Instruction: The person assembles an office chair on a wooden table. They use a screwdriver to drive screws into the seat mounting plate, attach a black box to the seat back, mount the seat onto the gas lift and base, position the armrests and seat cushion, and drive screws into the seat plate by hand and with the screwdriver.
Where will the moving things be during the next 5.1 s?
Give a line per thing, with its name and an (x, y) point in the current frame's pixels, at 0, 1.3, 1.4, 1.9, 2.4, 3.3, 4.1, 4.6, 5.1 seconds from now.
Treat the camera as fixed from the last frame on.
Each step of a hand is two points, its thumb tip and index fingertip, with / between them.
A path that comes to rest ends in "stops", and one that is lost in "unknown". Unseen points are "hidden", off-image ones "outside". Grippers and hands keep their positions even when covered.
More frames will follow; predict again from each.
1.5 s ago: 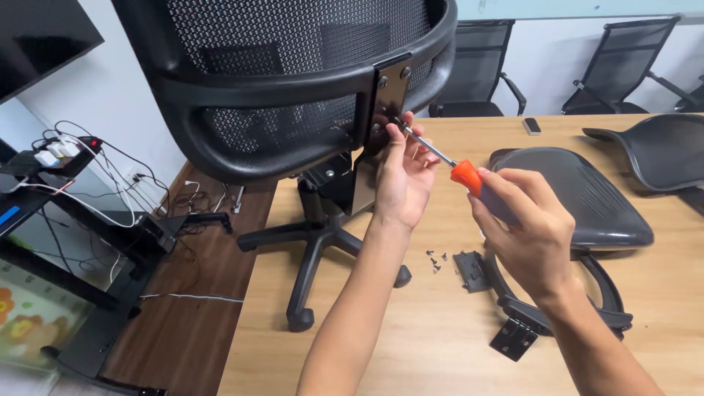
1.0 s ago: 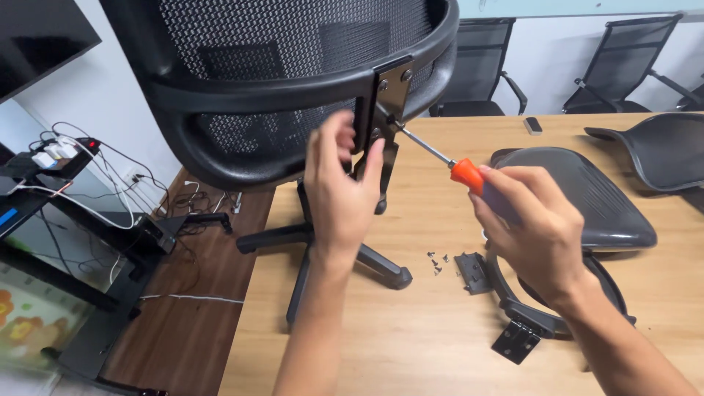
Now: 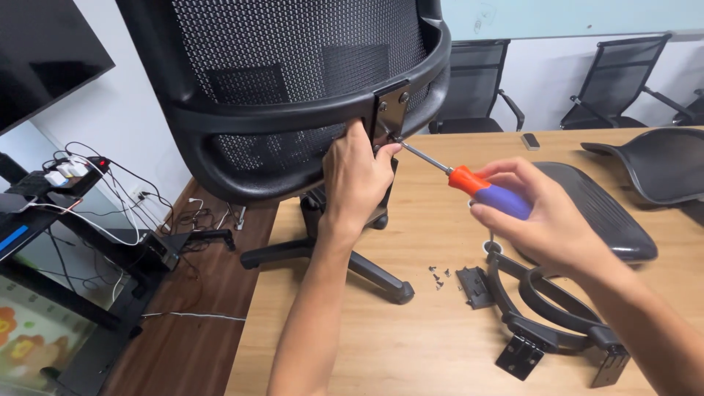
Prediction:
orange and blue screwdriver: (466, 180) (466, 177) (466, 178) (471, 178) (468, 184) (472, 185) (477, 168) (467, 178) (472, 191)
right hand: (476, 211)/(481, 179) (498, 178)/(481, 186) (485, 209)/(488, 178) (508, 168)/(492, 185) (496, 200)/(496, 183) (506, 177)/(491, 188) (536, 157)/(514, 180) (495, 207)/(502, 179) (487, 234)/(514, 177)

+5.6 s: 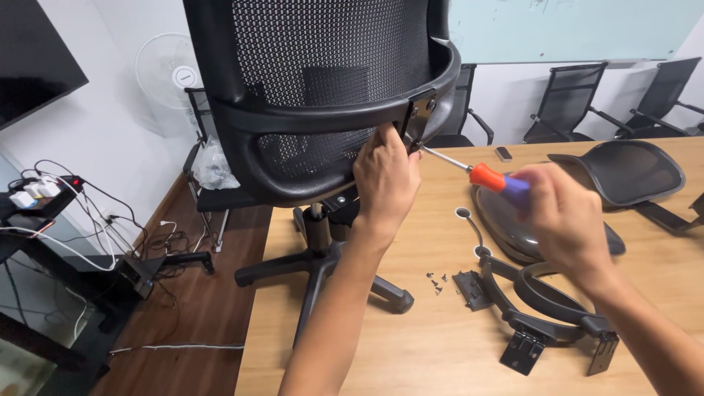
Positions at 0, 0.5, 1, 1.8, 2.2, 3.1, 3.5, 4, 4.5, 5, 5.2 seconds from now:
left hand: (420, 150)/(394, 123) (413, 149)/(392, 120) (415, 148)/(390, 121) (411, 148)/(389, 119) (413, 147)/(393, 133) (413, 146)/(393, 128) (428, 187)/(411, 161) (486, 181)/(496, 174) (487, 175)/(492, 160) (493, 169)/(492, 169) (496, 178)/(505, 162)
right hand: (531, 174)/(517, 177) (509, 203)/(523, 174) (512, 208)/(522, 174) (510, 198)/(511, 183) (509, 205)/(508, 179) (508, 204)/(509, 192) (526, 174)/(499, 195) (535, 172)/(511, 192) (536, 179)/(508, 185) (521, 193)/(532, 166) (540, 171)/(513, 179)

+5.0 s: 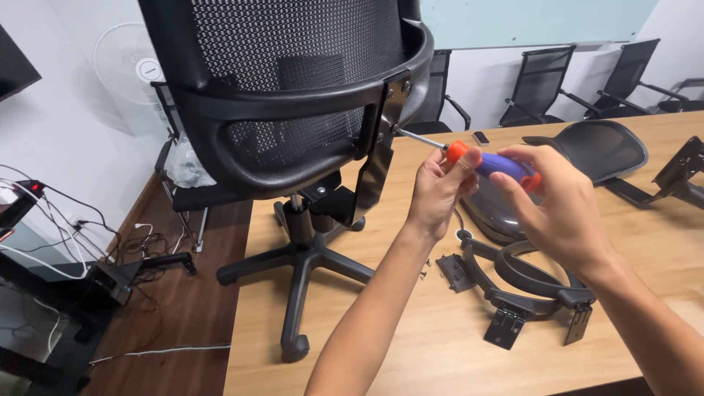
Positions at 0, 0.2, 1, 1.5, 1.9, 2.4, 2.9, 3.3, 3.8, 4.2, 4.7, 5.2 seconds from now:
orange and blue screwdriver: (464, 155) (466, 159) (470, 162) (461, 160) (461, 164) (460, 174) (462, 171) (464, 170) (466, 169) (461, 170) (460, 171) (504, 178)
left hand: (470, 155)/(469, 155) (473, 163)/(482, 147) (459, 166)/(472, 152) (455, 157)/(464, 158) (457, 162)/(462, 168) (390, 144)/(361, 122) (393, 138)/(367, 104) (398, 139)/(371, 109) (396, 141)/(370, 103) (396, 139)/(368, 104) (387, 141)/(362, 108) (434, 181)/(430, 175)
right hand: (496, 177)/(507, 150) (515, 155)/(489, 164) (516, 158)/(495, 171) (485, 186)/(496, 156) (471, 194)/(487, 158) (459, 202)/(474, 170) (468, 182)/(464, 175) (458, 186)/(468, 171) (457, 177)/(464, 180) (449, 180)/(471, 175) (438, 181)/(467, 196) (486, 191)/(501, 214)

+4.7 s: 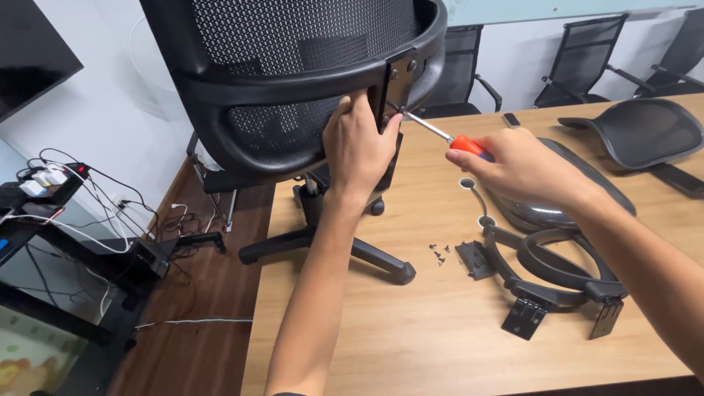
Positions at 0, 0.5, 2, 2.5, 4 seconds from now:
orange and blue screwdriver: (465, 146) (520, 158) (456, 287) (443, 299) (443, 299)
black plastic bracket cover: (474, 260) (474, 260) (474, 260) (474, 260) (433, 261)
left hand: (398, 115)/(372, 79) (445, 159)/(442, 152) (403, 230)/(406, 226) (349, 205)/(353, 203) (448, 274)/(419, 263)
right hand: (451, 158)/(482, 175) (506, 170)/(521, 196) (437, 273)/(450, 267) (419, 232)/(427, 225) (446, 257)/(441, 267)

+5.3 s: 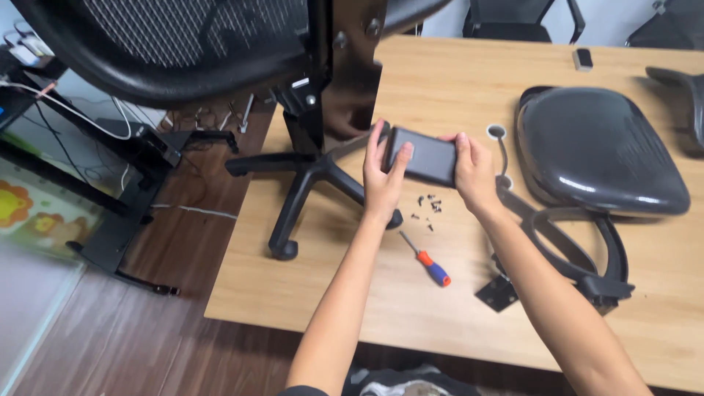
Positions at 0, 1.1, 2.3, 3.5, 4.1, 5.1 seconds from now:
black plastic bracket cover: (424, 157) (428, 93) outside outside outside outside
left hand: (408, 147)/(383, 120) (401, 122)/(390, 120) outside (354, 4)/outside (352, 6)/outside (329, 8)/outside
right hand: (461, 135)/(442, 141) (430, 134)/(425, 90) (368, 20)/outside outside outside (361, 2)/outside

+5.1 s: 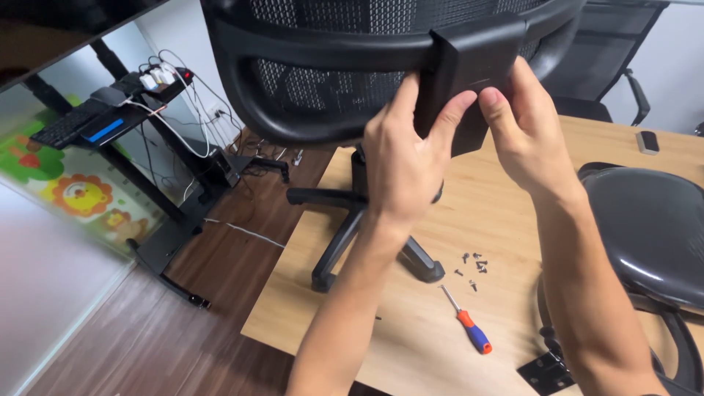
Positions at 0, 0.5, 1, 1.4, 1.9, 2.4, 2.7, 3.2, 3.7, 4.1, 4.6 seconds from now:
black plastic bracket cover: (468, 77) (465, 72) (451, 73) (407, 79) (340, 85) (287, 74) (273, 72) hidden hidden hidden hidden
black mesh-back office chair frame: (357, 105) (355, 100) (359, 93) (378, 94) (382, 98) (386, 106) (381, 132) (385, 146) (398, 148) (427, 146) (457, 143)
left hand: (468, 95)/(437, 70) (460, 87)/(429, 56) (441, 98)/(419, 67) (394, 96)/(379, 78) (382, 119)/(307, 60) (338, 108)/(260, 63) (305, 96)/(254, 67) (324, 114)/(287, 85) (358, 145)/(324, 128) (422, 163)/(415, 141) (442, 158)/(442, 139)
right hand: (483, 90)/(477, 69) (461, 99)/(468, 55) (470, 86)/(462, 57) (426, 99)/(430, 80) (548, 13)/outside (473, 56)/(495, 38) (403, 79)/(435, 34) unknown

